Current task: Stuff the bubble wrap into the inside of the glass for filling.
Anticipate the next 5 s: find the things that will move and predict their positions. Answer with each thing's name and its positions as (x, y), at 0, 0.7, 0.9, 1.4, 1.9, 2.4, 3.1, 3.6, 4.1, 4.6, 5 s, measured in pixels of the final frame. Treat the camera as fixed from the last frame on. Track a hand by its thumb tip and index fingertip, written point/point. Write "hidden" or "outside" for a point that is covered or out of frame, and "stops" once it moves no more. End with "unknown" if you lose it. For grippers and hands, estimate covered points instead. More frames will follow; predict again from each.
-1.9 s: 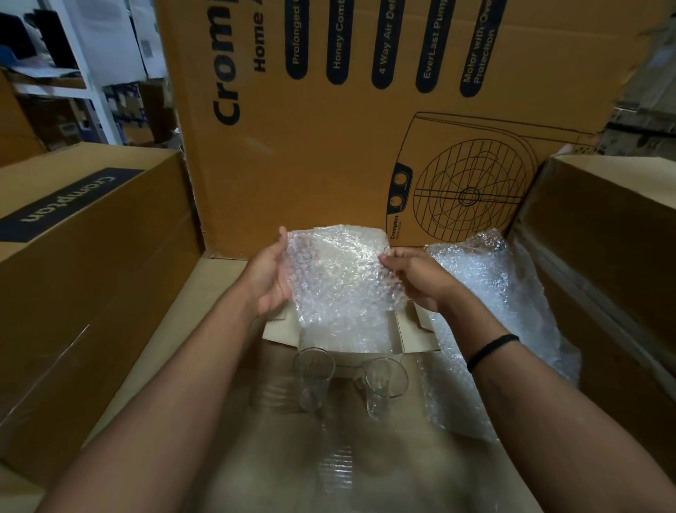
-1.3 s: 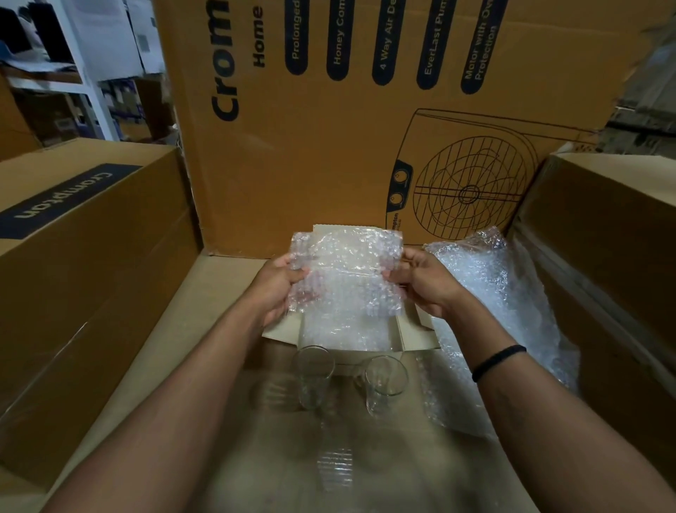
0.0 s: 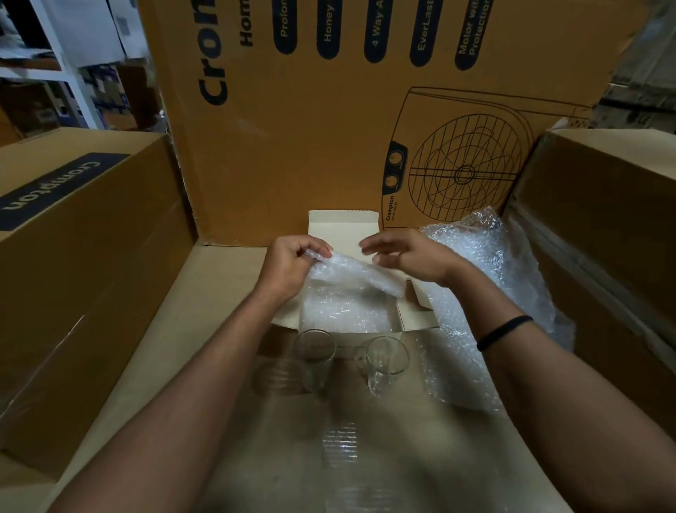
bubble wrap sheet: (354, 275) (442, 275) (451, 298) (383, 346) (377, 350) (381, 366) stops
bubble wrap sheet: hidden hidden hidden hidden hidden hidden hidden (477, 346) (492, 317) (457, 293) (391, 268)
left hand: (310, 260)/(328, 258) (399, 409)/(384, 336) (399, 427)/(380, 364) (396, 391)/(393, 361) (396, 394)/(384, 370) (389, 387)/(384, 369) (394, 390)/(386, 366) (393, 388)/(384, 363) (392, 405)/(369, 361) (365, 341)/(352, 309) (370, 266)/(347, 236)
right hand: (375, 260)/(361, 247) (447, 309)/(453, 295) (450, 334)/(463, 329) (406, 342)/(401, 337) (423, 350)/(385, 319) (416, 374)/(386, 364) (423, 368)/(378, 356) (488, 342)/(484, 333) (513, 278)/(511, 280) (451, 242)/(458, 254) (407, 221)/(410, 231)

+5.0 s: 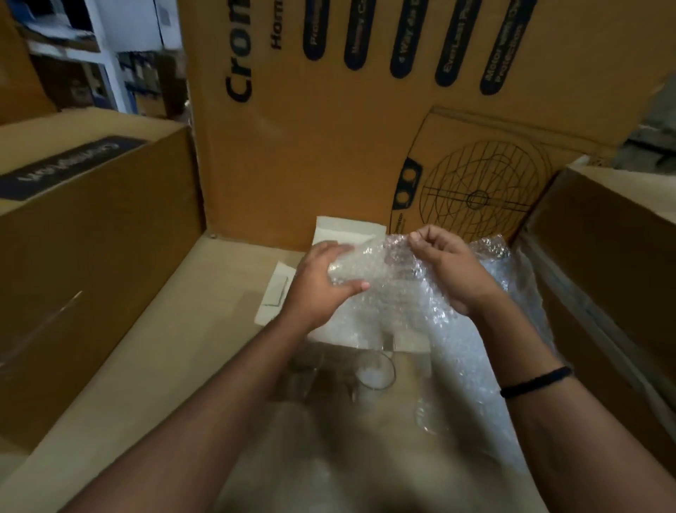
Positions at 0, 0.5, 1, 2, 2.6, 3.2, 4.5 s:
bubble wrap sheet: (389, 286) (352, 262) (350, 255) (368, 251) (364, 254) (357, 275) (469, 317)
left hand: (367, 280)/(349, 247) (322, 216)/(325, 218) (318, 211)/(320, 209) (322, 238)/(330, 229) (303, 234)/(326, 226) (297, 266)/(315, 257) (399, 429)/(372, 355)
right hand: (410, 240)/(412, 251) (387, 257)/(394, 247) (375, 263)/(382, 259) (403, 251)/(403, 234) (405, 250)/(400, 247) (407, 288)/(401, 275) (449, 327)/(452, 324)

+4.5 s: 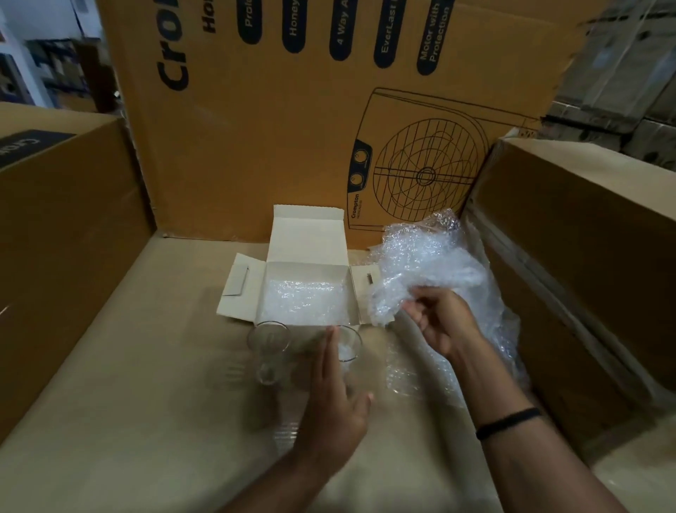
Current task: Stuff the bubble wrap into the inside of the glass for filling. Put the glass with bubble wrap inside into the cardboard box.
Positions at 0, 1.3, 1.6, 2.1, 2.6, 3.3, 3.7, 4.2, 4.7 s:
clear glass mug: (346, 352) (340, 353) (342, 352) (339, 352) (340, 353) (337, 314) (292, 302) stops
clear glass mug: (269, 351) (269, 351) (269, 351) (269, 351) (269, 351) (268, 352) (271, 351) (301, 354) (336, 350)
bubble wrap sheet: (425, 283) (333, 343) (341, 347) (338, 345) (341, 346) (339, 302) (291, 296) stops
left hand: (369, 395)/(337, 329) (349, 373)/(337, 347) (352, 372)/(335, 346) (351, 377)/(336, 344) (353, 380)/(338, 345) (289, 379)/(250, 341) (280, 376)/(261, 346) (313, 383)/(295, 352) (351, 375)/(329, 343)
right hand: (408, 295)/(410, 291) (369, 352)/(352, 351) (377, 347)/(329, 331) (368, 349)/(332, 340) (384, 352)/(339, 339) (325, 305)/(342, 287) (282, 283)/(303, 293) (316, 267)/(332, 278) (437, 325)/(443, 306)

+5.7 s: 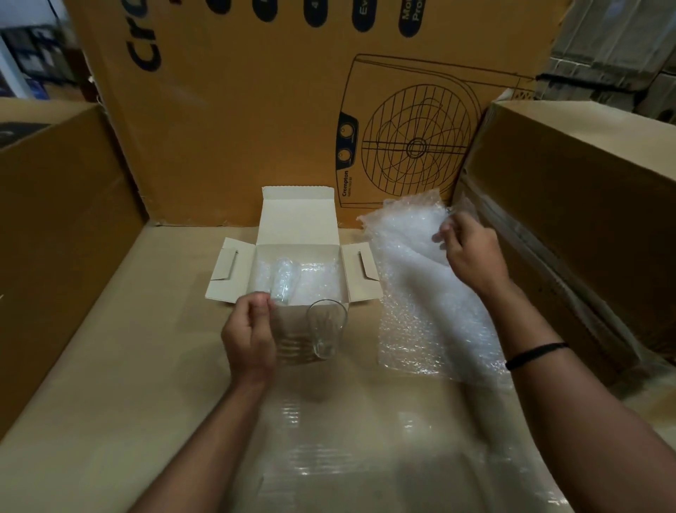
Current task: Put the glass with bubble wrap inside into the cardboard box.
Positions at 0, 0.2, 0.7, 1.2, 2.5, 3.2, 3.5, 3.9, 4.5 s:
bubble wrap sheet: (428, 259) (400, 251) (329, 249) (346, 239) (318, 225) (329, 223) (327, 227) (321, 226) (320, 230)
left hand: (258, 295)/(273, 298) (284, 263)/(269, 238) (304, 252)/(307, 239) (297, 220)/(296, 230) (279, 201)/(271, 198) (289, 236)/(292, 212) (278, 221)/(290, 216) (274, 221)/(257, 201) (277, 228)/(273, 215)
right hand: (445, 224)/(440, 230) (391, 216)/(385, 225) (332, 237)/(330, 249) (365, 234)/(394, 192) (361, 235)/(369, 221) (371, 233)/(368, 225) (359, 225)/(371, 225) (366, 226)/(379, 177) (362, 234)/(363, 229)

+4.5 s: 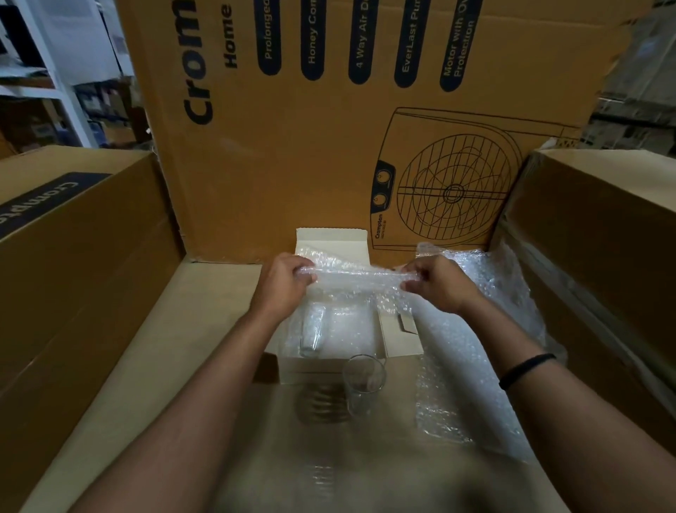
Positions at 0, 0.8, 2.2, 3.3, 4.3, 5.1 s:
bubble wrap sheet: (357, 279) (403, 272) (348, 364) (358, 389) stops
left hand: (315, 276)/(310, 262) (320, 306)/(313, 283) (367, 419)/(360, 399) (365, 418)/(359, 383) (306, 380)/(319, 356) (311, 340)/(327, 338)
right hand: (401, 285)/(402, 279) (405, 277)/(404, 267) (366, 375)/(362, 363) (378, 392)/(347, 378) (447, 332)/(449, 310) (466, 330)/(462, 322)

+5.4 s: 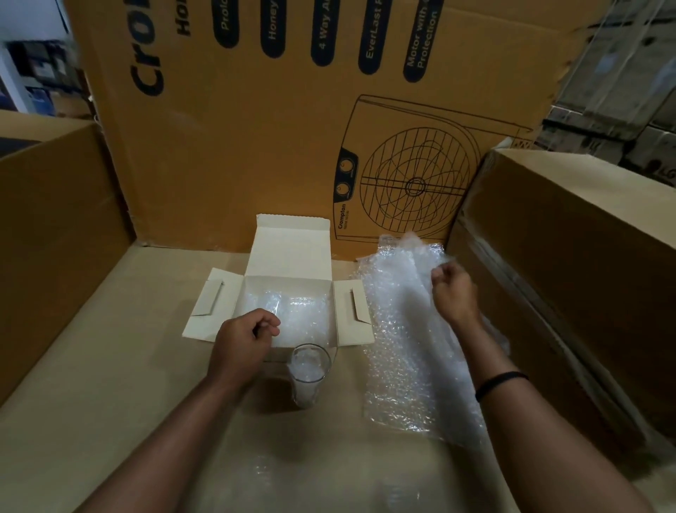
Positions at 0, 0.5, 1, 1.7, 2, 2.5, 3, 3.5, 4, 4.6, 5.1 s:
clear glass mug: (307, 374) (307, 374) (307, 374) (307, 374) (307, 374) (307, 374) (307, 374) (307, 374) (307, 374) (308, 379) (297, 387)
bubble wrap sheet: (423, 301) (372, 270) (334, 249) (305, 223) (290, 245) (291, 252) (277, 270) (280, 268) (293, 288) (344, 292) (292, 358)
left hand: (263, 328)/(279, 326) (290, 256)/(318, 282) (284, 253)/(279, 225) (254, 191)/(245, 190) (237, 197)/(231, 195) (242, 251)/(230, 238) (215, 253)/(228, 246) (213, 246)/(229, 253) (263, 256)/(275, 247) (305, 415)/(298, 377) (303, 390)/(299, 372)
right hand: (437, 277)/(431, 279) (396, 224)/(380, 209) (388, 239)/(399, 221) (371, 198)/(372, 207) (325, 251)/(339, 221) (344, 249)/(357, 221) (341, 262)/(343, 247) (348, 263)/(333, 262) (313, 281)/(308, 254) (354, 307)/(353, 309) (334, 373)/(321, 346)

